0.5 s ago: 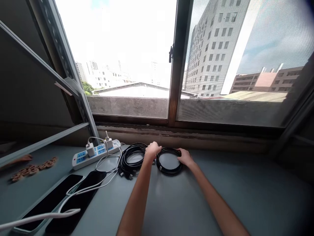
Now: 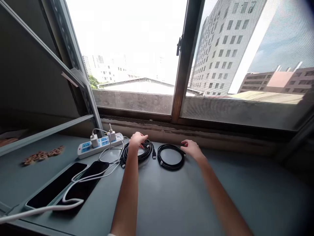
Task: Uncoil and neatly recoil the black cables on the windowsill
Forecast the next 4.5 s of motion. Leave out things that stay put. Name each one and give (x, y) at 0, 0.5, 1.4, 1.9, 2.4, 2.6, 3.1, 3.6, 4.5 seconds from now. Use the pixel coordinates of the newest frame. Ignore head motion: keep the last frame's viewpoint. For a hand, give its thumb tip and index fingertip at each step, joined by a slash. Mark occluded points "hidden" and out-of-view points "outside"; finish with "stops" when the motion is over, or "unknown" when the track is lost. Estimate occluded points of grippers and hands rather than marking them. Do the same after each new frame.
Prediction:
black HDMI cable: (136, 151) (138, 150) (136, 145) (130, 136) (170, 136) (164, 139) (160, 143) (157, 122) (184, 136)
right hand: (181, 147)/(182, 144) (189, 138)/(187, 136) (190, 138)/(187, 137) (183, 136)/(181, 138) (181, 132)/(175, 136) (176, 137)/(177, 134) (168, 159)/(169, 155) (212, 118)/(221, 133) (186, 130)/(178, 126)

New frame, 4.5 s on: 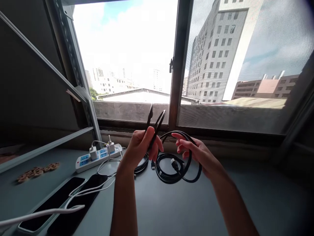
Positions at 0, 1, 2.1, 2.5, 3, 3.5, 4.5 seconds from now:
black HDMI cable: (169, 146) (174, 140) (194, 147) (203, 151) (192, 148) (194, 143) (198, 148)
left hand: (155, 125)/(159, 152) (154, 120)/(153, 133) (202, 144)/(199, 153) (173, 128)/(171, 147) (190, 136)/(180, 160) (196, 148)/(189, 168) (191, 145)/(185, 168)
right hand: (180, 139)/(174, 136) (203, 128)/(192, 133) (204, 143)/(199, 124) (221, 138)/(218, 120) (185, 153)/(188, 126) (197, 136)/(197, 122) (194, 138)/(189, 137)

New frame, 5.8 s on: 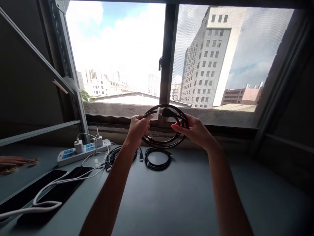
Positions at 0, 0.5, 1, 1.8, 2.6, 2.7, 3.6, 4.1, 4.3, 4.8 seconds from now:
black HDMI cable: (164, 126) (167, 138) (184, 132) (176, 123) (175, 128) (172, 129) (166, 126) (165, 129) (167, 128) (170, 124)
left hand: (154, 116)/(146, 125) (166, 122)/(164, 134) (169, 126)/(166, 136) (156, 117)/(159, 111) (172, 130)/(169, 153) (176, 135)/(174, 162) (151, 115)/(155, 116) (164, 116)/(158, 123) (168, 117)/(157, 129) (166, 111)/(151, 129)
right hand: (173, 128)/(173, 119) (166, 134)/(161, 122) (189, 117)/(187, 110) (178, 118)/(192, 93) (175, 119)/(188, 132) (171, 123)/(189, 136) (170, 118)/(181, 96) (174, 116)/(172, 111) (172, 118)/(176, 111) (173, 122)/(173, 126)

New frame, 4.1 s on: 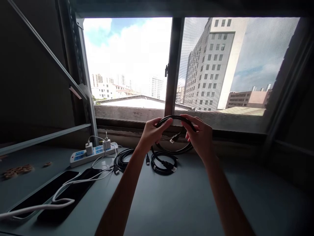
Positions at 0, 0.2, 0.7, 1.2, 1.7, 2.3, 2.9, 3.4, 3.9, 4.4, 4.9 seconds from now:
black HDMI cable: (175, 134) (177, 133) (180, 130) (174, 135) (171, 132) (180, 144) (178, 136) (166, 134) (169, 139) (166, 156) (165, 159)
left hand: (174, 122)/(167, 128) (178, 123)/(167, 134) (177, 118)/(163, 135) (160, 111)/(153, 130) (165, 112)/(153, 129) (172, 120)/(164, 134) (174, 130)/(173, 126) (168, 129)/(161, 128) (163, 132)/(165, 131) (159, 150)/(157, 148) (159, 154)/(156, 151)
right hand: (183, 122)/(181, 116) (181, 123)/(184, 117) (182, 128)/(182, 131) (176, 127)/(186, 149) (182, 119)/(179, 115) (178, 127)/(170, 121) (185, 123)/(183, 116) (170, 139)/(173, 125) (179, 137)/(178, 130) (171, 153)/(173, 151) (170, 153)/(172, 149)

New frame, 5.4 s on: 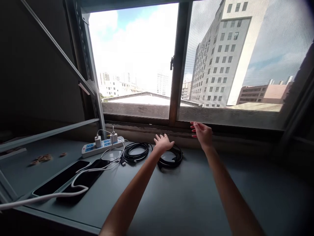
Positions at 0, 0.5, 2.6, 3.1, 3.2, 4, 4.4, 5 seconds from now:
black HDMI cable: (135, 152) (135, 152) (136, 152) (136, 148) (134, 143) hidden (170, 118) hidden
left hand: (174, 143)/(164, 135) (180, 157)/(165, 144) (152, 147)/(149, 146) (146, 137)/(143, 138) (143, 132)/(139, 133) (162, 106)/(168, 106) (143, 102)/(149, 107) (134, 99)/(139, 115)
right hand: (195, 124)/(191, 124) (181, 145)/(182, 147) unknown

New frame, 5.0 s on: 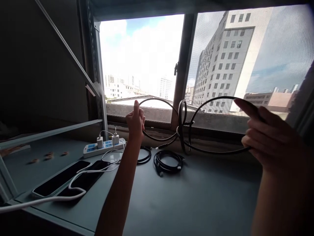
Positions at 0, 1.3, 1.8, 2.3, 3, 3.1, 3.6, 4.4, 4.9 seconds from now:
black HDMI cable: (183, 126) (187, 139) (192, 128) (191, 127) (192, 131) (190, 127) (169, 123) (181, 129) (182, 129)
left hand: (139, 102)/(142, 118) (157, 111)/(160, 119) (116, 105)/(126, 109) (136, 101)/(141, 106) (187, 123)/(171, 101) (176, 116)/(164, 97) (163, 107)/(157, 96) (142, 104)/(137, 98) (134, 101)/(144, 107)
right hand: (256, 110)/(232, 104) (236, 111)/(224, 110) (252, 125)/(250, 119) (256, 112)/(252, 116) (220, 110)/(211, 109) (220, 114)/(217, 102) (185, 127)/(175, 139) (257, 109)/(248, 101) (214, 119)/(207, 109)

